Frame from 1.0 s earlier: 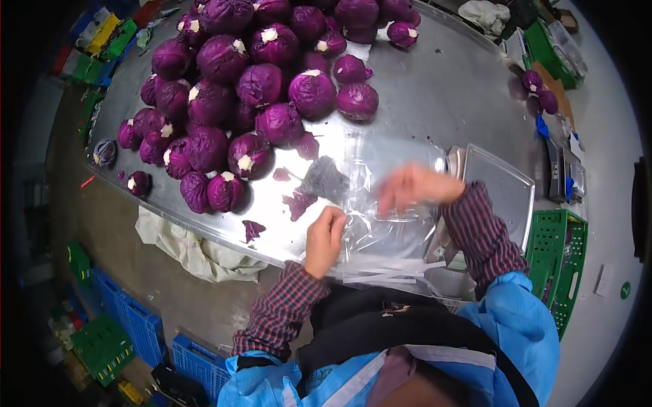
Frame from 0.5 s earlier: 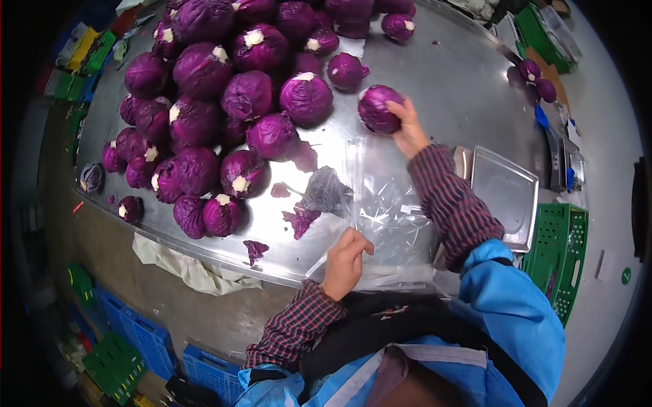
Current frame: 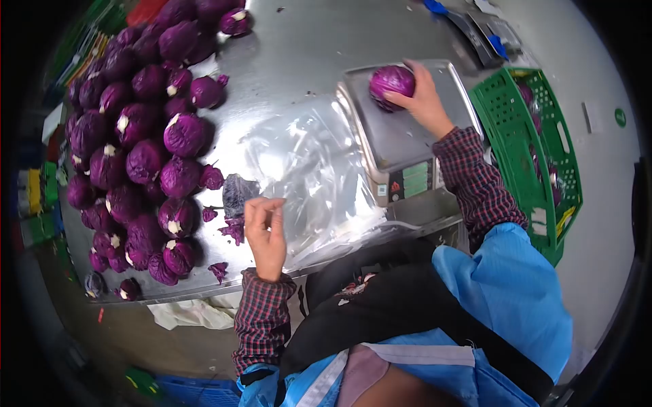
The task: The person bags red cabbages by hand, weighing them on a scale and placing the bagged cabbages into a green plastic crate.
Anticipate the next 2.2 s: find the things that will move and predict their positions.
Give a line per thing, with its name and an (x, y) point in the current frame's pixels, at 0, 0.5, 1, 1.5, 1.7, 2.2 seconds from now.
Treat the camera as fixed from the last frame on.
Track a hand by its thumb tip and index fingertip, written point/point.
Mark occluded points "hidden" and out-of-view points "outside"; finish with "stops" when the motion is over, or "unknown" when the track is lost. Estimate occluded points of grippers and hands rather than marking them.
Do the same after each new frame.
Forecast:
small red cabbage: (392, 86) (424, 98) (393, 99) (312, 226) (293, 223) (292, 209)
left hand: (280, 211)/(283, 204) (285, 226)/(289, 206) (336, 221)/(331, 192) (298, 248)/(283, 211) (271, 246)/(258, 210) (251, 216)/(240, 187)
right hand: (385, 97)/(401, 67) (447, 110)/(453, 76) (401, 115)/(383, 79) (306, 224)/(297, 189) (286, 215)/(286, 182) (279, 205)/(274, 184)

